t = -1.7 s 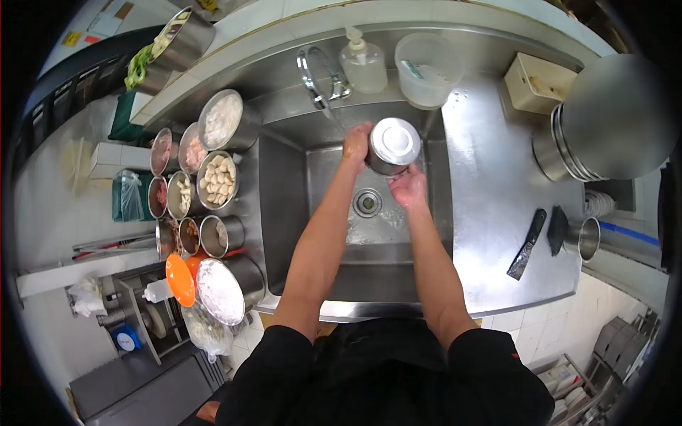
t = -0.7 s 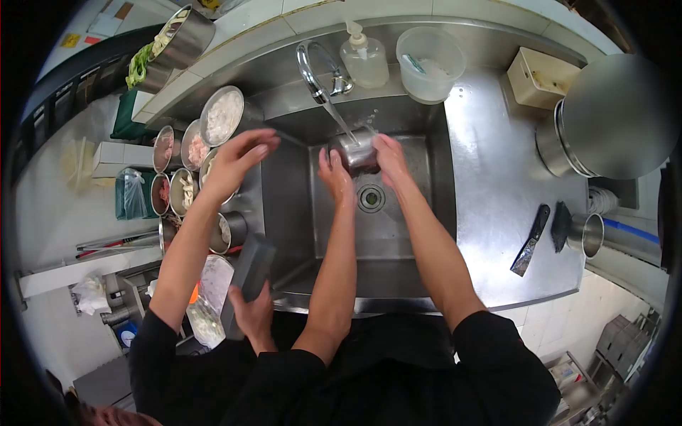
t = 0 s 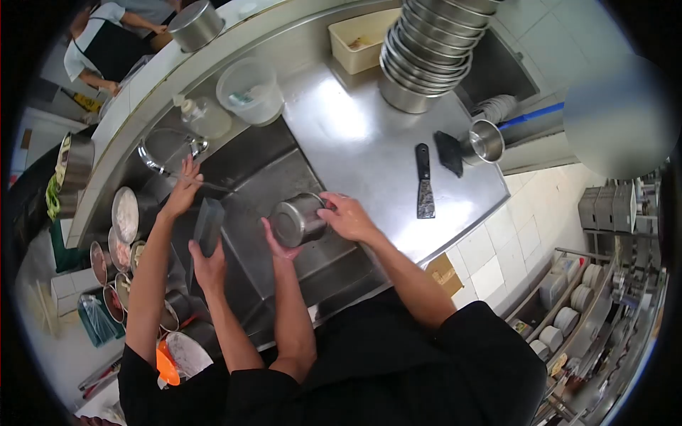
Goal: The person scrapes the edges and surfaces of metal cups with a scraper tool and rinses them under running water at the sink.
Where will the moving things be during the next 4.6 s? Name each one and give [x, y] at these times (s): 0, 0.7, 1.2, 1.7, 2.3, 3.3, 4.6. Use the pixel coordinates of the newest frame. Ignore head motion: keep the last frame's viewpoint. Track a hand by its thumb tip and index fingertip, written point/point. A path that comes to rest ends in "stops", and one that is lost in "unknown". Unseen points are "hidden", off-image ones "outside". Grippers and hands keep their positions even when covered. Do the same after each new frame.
stainless steel cup: [298, 219] [366, 191] [379, 194] [385, 194] [377, 180] [380, 186] [357, 192]
dark scouring pad: [449, 152] [450, 145] [451, 139] [333, 69] [241, 99] [237, 84] [411, 202]
left hand: [266, 215]/[291, 203] [355, 180]/[340, 176] [383, 168]/[370, 164] [389, 173]/[377, 162] [385, 173]/[371, 166] [384, 169]/[372, 165] [360, 195]/[328, 203]
right hand: [326, 203]/[328, 195] [439, 137]/[436, 131] [457, 146]/[451, 139] [335, 70]/[327, 54] [255, 97]/[249, 96] [243, 69]/[241, 71] [412, 196]/[399, 185]

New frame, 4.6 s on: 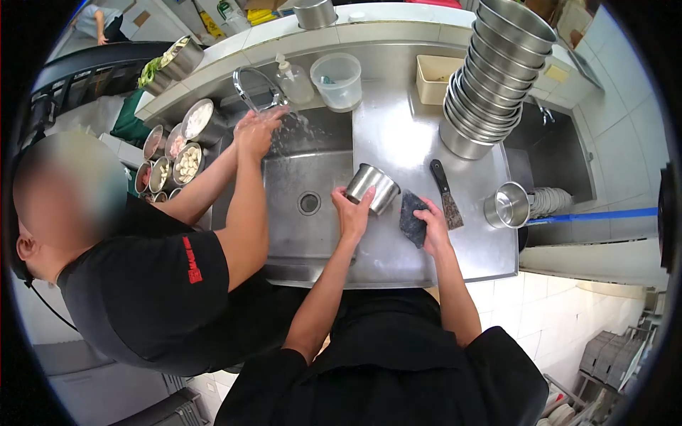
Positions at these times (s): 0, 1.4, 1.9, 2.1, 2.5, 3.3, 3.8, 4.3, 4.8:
stainless steel cup: [373, 189] [406, 195] [399, 192] [400, 192] [399, 191] [393, 193] [392, 193] [391, 191] [386, 197]
dark scouring pad: [412, 218] [422, 182] [415, 182] [410, 178] [411, 178] [414, 179] [399, 180] stops
left hand: [372, 189]/[348, 187] [398, 170]/[393, 177] [392, 166]/[387, 174] [398, 164]/[391, 175] [396, 165]/[391, 173] [379, 169]/[379, 170] [387, 165]/[384, 170] stops
right hand: [416, 213]/[410, 200] [419, 178]/[422, 177] [414, 182]/[421, 176] [413, 177]/[418, 174] [407, 171]/[410, 172] [410, 179]/[410, 173] [399, 182]/[399, 176] [401, 167]/[402, 165] [392, 170]/[394, 167]

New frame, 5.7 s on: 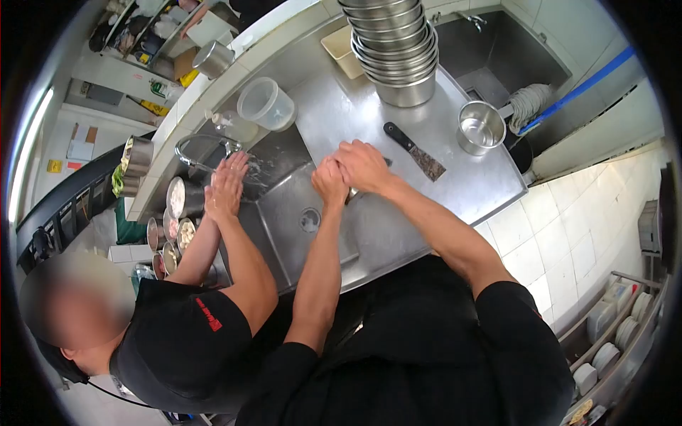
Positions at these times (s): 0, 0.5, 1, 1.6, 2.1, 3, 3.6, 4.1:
stainless steel cup: [351, 184] [352, 178] [356, 178] [364, 186] [364, 179] [358, 180] [357, 204] [354, 194]
dark scouring pad: [384, 163] [378, 158] [372, 153] hidden hidden [362, 154] [352, 188] hidden
left hand: [331, 152]/[334, 155] [328, 160]/[331, 166] [333, 169]/[324, 158] [348, 155]/[352, 168] [347, 166]/[351, 175] [337, 163]/[343, 175] [340, 178]/[345, 194] [335, 176]/[340, 192]
right hand: [343, 157]/[344, 156] [347, 164]/[348, 163] [365, 151]/[369, 147] [363, 163]/[364, 158] [362, 153]/[365, 152] [357, 153]/[358, 150] [353, 183]/[356, 180] [355, 166]/[358, 164]

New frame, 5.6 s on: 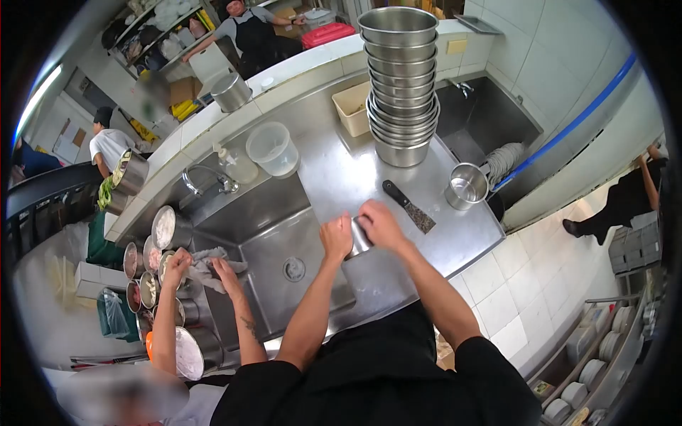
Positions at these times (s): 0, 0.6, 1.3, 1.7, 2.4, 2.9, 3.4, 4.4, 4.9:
stainless steel cup: [359, 234] [350, 237] [344, 240] [347, 238] [359, 230] [363, 229] [372, 224] [364, 232] [357, 220]
dark scouring pad: hidden [377, 228] [373, 232] [407, 236] [426, 238] [411, 226] [396, 215] [384, 204] [378, 199]
left hand: [347, 212]/[346, 224] [183, 306]/[153, 305] [110, 346]/[89, 334] [200, 263]/[185, 234] [317, 199]/[317, 173] [290, 226]/[295, 187] [356, 197]/[355, 197] [351, 210]/[350, 218] [345, 205]/[338, 193]
right hand: [361, 219]/[363, 216] [373, 226]/[375, 222] [374, 230]/[372, 212] [369, 245]/[344, 234] [384, 240]/[360, 225] [392, 241]/[377, 217] [392, 211]/[392, 206] [375, 207]/[377, 207] [374, 198]/[378, 192]

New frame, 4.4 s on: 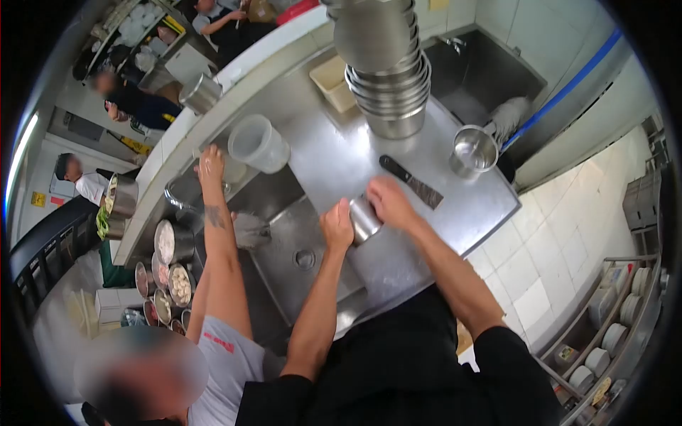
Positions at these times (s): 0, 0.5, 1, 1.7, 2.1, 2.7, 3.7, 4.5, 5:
stainless steel cup: [362, 219] [354, 207] [359, 211] [357, 211] [359, 206] [360, 207] [346, 212] [353, 211] [354, 217]
dark scouring pad: [381, 185] [374, 179] [400, 194] [396, 192] [373, 182] hidden [362, 199] [360, 190] [376, 196]
left hand: [344, 198]/[346, 206] [337, 193]/[328, 180] [345, 181]/[341, 199] [341, 188]/[341, 203] [340, 186]/[339, 202] [346, 186]/[343, 199] [322, 194]/[323, 214] [333, 189]/[332, 208] [338, 181]/[341, 200]
right hand: [371, 190]/[374, 190] [369, 179]/[373, 172] [358, 191]/[358, 187] [358, 187]/[359, 184] [372, 183]/[375, 177] [368, 188]/[371, 186] [367, 206]/[361, 197] [362, 192]/[360, 182] [369, 189]/[368, 180]

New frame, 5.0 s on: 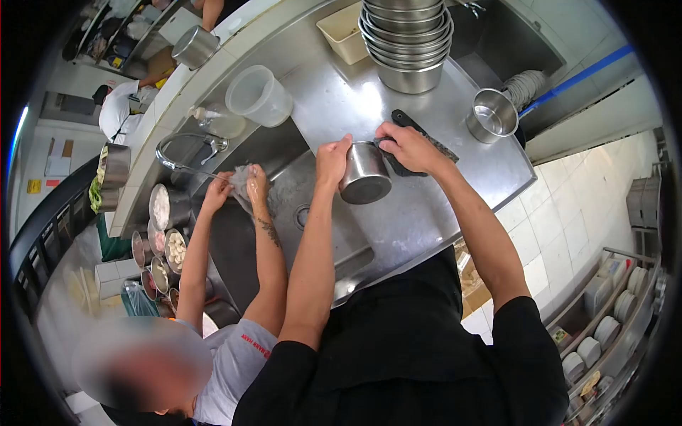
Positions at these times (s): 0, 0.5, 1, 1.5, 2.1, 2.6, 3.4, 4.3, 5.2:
dark scouring pad: [390, 152] [383, 147] [379, 146] [375, 145] [399, 154] hidden hidden hidden [367, 139]
left hand: [348, 134]/[350, 155] [365, 140]/[362, 155] [354, 145]/[352, 157] [339, 141]/[339, 155] [340, 134]/[338, 149] [335, 141]/[338, 155] [341, 146]/[343, 160] [349, 143]/[353, 149] [339, 142]/[341, 157]
right hand: [383, 144]/[382, 134] [382, 150]/[384, 142] [377, 145]/[377, 146] [370, 140]/[367, 136] [356, 143]/[356, 140] [362, 139]/[361, 138] [368, 151]/[367, 150] [377, 147]/[375, 146] [363, 136]/[364, 134]

